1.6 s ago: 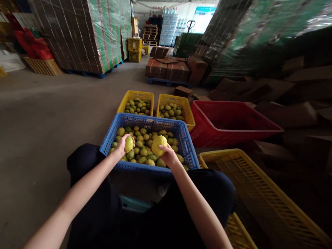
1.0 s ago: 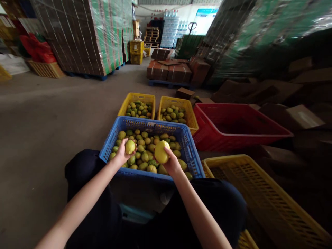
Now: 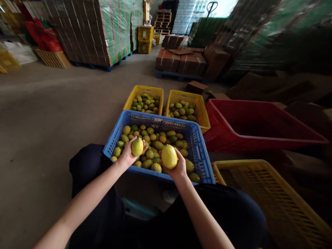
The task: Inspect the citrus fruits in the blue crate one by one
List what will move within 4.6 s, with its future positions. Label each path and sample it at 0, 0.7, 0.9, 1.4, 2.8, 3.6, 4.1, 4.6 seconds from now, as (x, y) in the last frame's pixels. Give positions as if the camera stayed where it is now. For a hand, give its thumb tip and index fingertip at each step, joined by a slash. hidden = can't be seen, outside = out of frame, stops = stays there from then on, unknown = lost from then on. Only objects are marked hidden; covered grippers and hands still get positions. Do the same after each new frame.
small yellow-green lemon: (137, 147) (140, 149) (139, 148) (139, 150) (151, 147) (150, 144) (145, 147) (148, 152)
large smooth yellow lemon: (169, 157) (166, 159) (165, 158) (165, 159) (166, 149) (164, 150) (157, 155) (160, 155)
left hand: (137, 137)/(138, 139) (140, 139)/(143, 140) (140, 139)/(140, 141) (142, 139)/(143, 142) (156, 153)/(153, 142) (147, 142)/(144, 142) (146, 140)/(149, 143) (150, 147)/(151, 149)
right hand: (172, 148)/(167, 148) (168, 150)/(163, 150) (168, 149)/(163, 149) (167, 148)/(161, 150) (159, 154)/(169, 143) (169, 150)/(164, 147) (164, 152)/(159, 150) (166, 148)/(158, 151)

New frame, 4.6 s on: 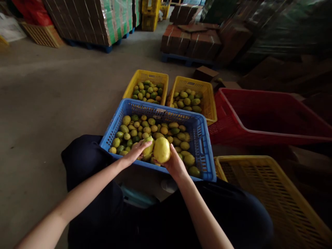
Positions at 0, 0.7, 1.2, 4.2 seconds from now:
small yellow-green lemon: (148, 146) (153, 145) (152, 139) hidden
large smooth yellow lemon: (161, 150) (170, 144) (169, 145) hidden
left hand: (151, 142)/(152, 143) (157, 153)/(155, 138) (152, 141)/(153, 134) (137, 147)/(137, 143)
right hand: (169, 143)/(159, 145) (161, 153)/(177, 136) (173, 147)/(171, 139) (157, 140)/(159, 136)

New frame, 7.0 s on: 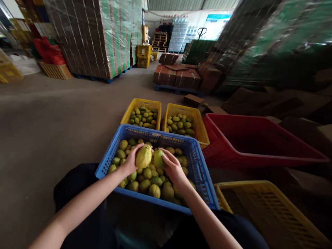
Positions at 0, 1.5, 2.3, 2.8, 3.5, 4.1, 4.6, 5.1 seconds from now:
large bumpy yellow lemon: (144, 156) (137, 155) (142, 171) (153, 166) (156, 169) (158, 169) (158, 169) (162, 159)
half-green, half-yellow lemon: (159, 158) (156, 163) (145, 155) (143, 162) (142, 161) (144, 166) (144, 167) (147, 154)
left hand: (143, 143)/(148, 144) (134, 146)/(141, 145) (142, 147)/(147, 150) (145, 152)/(148, 160) (142, 152)/(146, 158) (145, 155)/(150, 172) (146, 154)/(148, 172) (153, 164)/(147, 150)
right hand: (161, 153)/(157, 147) (158, 153)/(153, 154) (136, 178)/(141, 160) (146, 171)/(151, 156) (155, 158)/(152, 164) (157, 158)/(153, 166) (157, 159)/(153, 166) (154, 165)/(164, 153)

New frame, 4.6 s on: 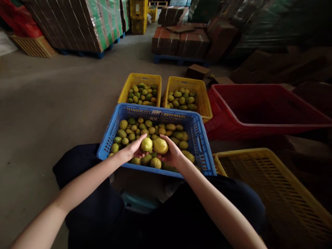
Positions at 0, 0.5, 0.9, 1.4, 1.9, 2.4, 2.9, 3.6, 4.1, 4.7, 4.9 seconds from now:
large bumpy yellow lemon: (160, 146) (165, 135) (164, 136) (165, 132) (164, 130) (161, 132) (161, 133) (163, 135) (164, 135) (165, 137) (166, 142)
half-green, half-yellow lemon: (147, 145) (148, 132) (149, 134) (150, 132) (148, 128) (146, 129) (147, 129) (148, 133) (149, 130) (145, 127) (141, 129)
left hand: (147, 133)/(151, 149) (155, 141)/(149, 128) (155, 143)/(151, 129) (153, 140)/(150, 126) (144, 126)/(144, 126) (148, 131)/(146, 129) (141, 127)/(143, 128) (152, 142)/(151, 127) (152, 139)/(151, 123) (139, 124)/(152, 128) (138, 121)/(148, 121)
right hand: (159, 136)/(155, 143) (156, 141)/(167, 129) (155, 143)/(163, 130) (158, 140)/(166, 124) (168, 133)/(167, 127) (163, 133)/(163, 132) (165, 131)/(163, 132) (155, 143)/(159, 132) (157, 143)/(164, 127) (168, 129)/(160, 132) (170, 129)/(160, 130)

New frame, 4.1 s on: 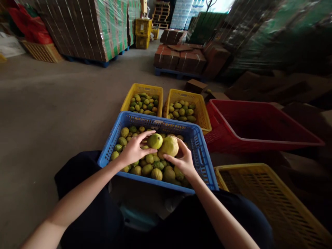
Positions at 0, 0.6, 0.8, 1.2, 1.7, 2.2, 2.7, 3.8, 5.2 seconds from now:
large bumpy yellow lemon: (169, 147) (169, 148) (170, 154) (176, 154) (176, 156) (165, 171) hidden hidden hidden
half-green, half-yellow lemon: (155, 141) (149, 137) (146, 139) (143, 145) hidden hidden hidden hidden hidden
blue plastic crate: (157, 151) (157, 151) (157, 151) (157, 151) (157, 151) (157, 151) (154, 152) (151, 154) (136, 151)
left hand: (158, 150)/(157, 134) (144, 133)/(156, 139) (143, 130)/(153, 132) (146, 133)/(150, 141) (148, 90)/(148, 96) (115, 156)/(113, 155) (114, 138)/(107, 134) (104, 144)/(101, 146) (111, 143)/(109, 140)
right hand: (162, 154)/(168, 138) (172, 140)/(164, 143) (174, 141)/(164, 141) (180, 138)/(170, 144) (180, 142)/(174, 145) (165, 158)/(163, 160) (192, 143)/(196, 140) (196, 150)/(198, 156) (160, 152)/(162, 149)

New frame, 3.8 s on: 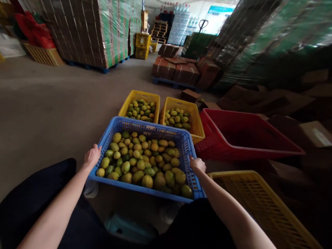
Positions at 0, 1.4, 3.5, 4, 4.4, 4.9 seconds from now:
blue plastic crate: (147, 158) (132, 153) stops
large green citrus fruit: hidden hidden (176, 141) (164, 142) (144, 143) (146, 148)
small yellow lemon: hidden hidden hidden (142, 142) (131, 144) (133, 146)
left hand: (101, 146)/(96, 148) (108, 145)/(105, 142) unknown
right hand: (190, 155)/(193, 161) (156, 156)/(158, 153) (175, 131)/(172, 134) (164, 136)/(161, 138) (139, 151)/(146, 138) (144, 147)/(145, 140)

